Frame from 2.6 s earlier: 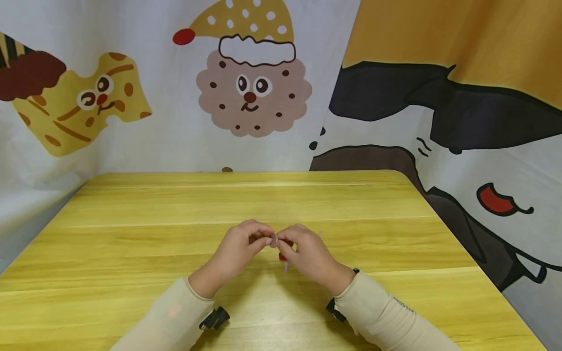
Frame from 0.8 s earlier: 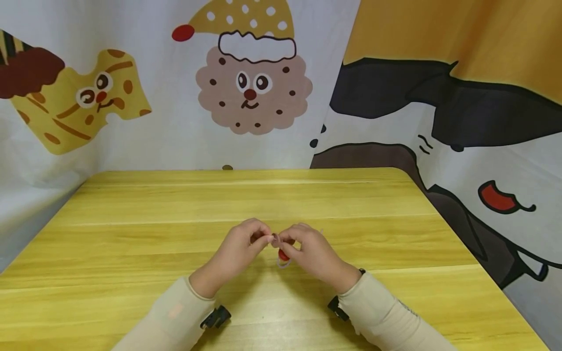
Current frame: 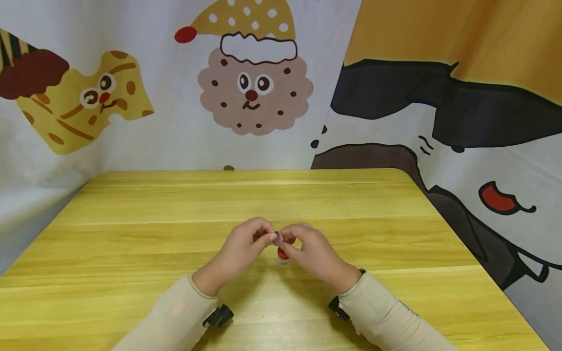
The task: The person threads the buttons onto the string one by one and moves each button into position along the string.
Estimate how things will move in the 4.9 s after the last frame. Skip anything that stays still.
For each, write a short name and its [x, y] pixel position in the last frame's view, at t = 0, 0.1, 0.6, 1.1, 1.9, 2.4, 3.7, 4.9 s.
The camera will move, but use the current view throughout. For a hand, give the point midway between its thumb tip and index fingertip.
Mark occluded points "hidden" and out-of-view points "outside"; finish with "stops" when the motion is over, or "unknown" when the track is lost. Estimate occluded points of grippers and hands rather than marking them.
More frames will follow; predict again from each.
string with threaded red buttons: [283, 254] [282, 254] [277, 252] [278, 253] [279, 255] [280, 258] [286, 263] [284, 266]
mauve round button: [278, 239] [278, 239] [275, 238] [277, 239] [277, 248] [279, 252] [284, 256] [283, 259]
left hand: [276, 239] [276, 239] [276, 238] [278, 238] [280, 237] [280, 238] [274, 237] [253, 221]

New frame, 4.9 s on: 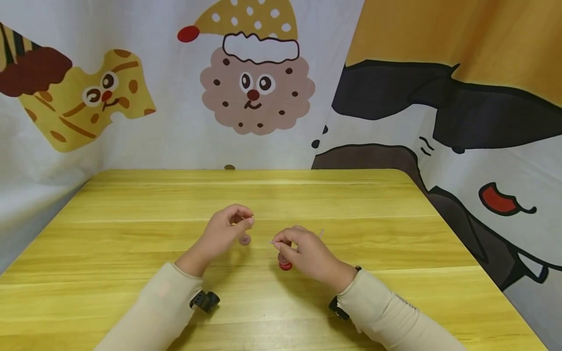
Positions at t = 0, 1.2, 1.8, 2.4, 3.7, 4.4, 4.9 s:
left hand: [254, 220] [245, 224] [248, 233] [249, 239] [248, 244] stops

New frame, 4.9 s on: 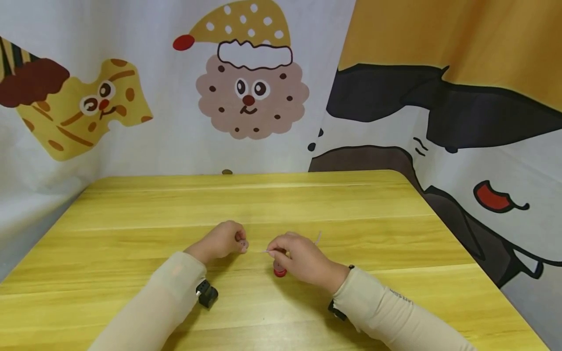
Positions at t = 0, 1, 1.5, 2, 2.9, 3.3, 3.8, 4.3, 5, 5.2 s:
mauve round button: [243, 245] [244, 241] [246, 234] [246, 231] [253, 234] [259, 240] [262, 242] [265, 244] stops
left hand: [245, 248] [246, 242] [249, 237] [249, 234] [256, 237] [261, 243] [264, 247] [267, 248] stops

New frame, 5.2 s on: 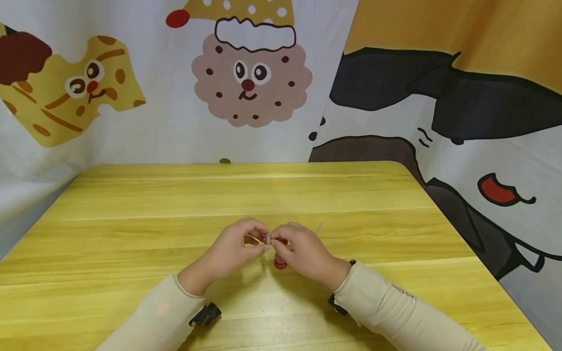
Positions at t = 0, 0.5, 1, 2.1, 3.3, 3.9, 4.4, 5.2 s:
mauve round button: [268, 239] [268, 238] [270, 240] [270, 239] [271, 236] [273, 240] [270, 246] [269, 258]

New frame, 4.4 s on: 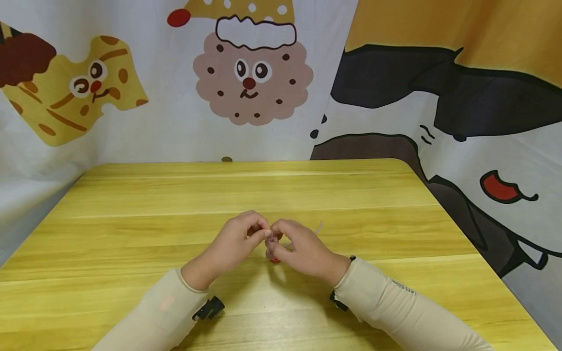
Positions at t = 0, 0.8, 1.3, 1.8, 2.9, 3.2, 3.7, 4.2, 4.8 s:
string with threaded red buttons: [275, 258] [274, 259] [273, 259] [273, 259] [273, 256] [272, 255] [271, 254] [273, 240] [278, 233]
mauve round button: [271, 243] [270, 255] [270, 255] [270, 255] [265, 252] [264, 251] [262, 251] [264, 239] [270, 232]
left hand: [271, 235] [269, 233] [264, 231] [258, 230] [250, 227] [246, 227] [243, 226] [237, 224] [232, 220]
right hand: [270, 245] [269, 251] [269, 253] [270, 256] [287, 250] [289, 251] [295, 248] [300, 234] [308, 224]

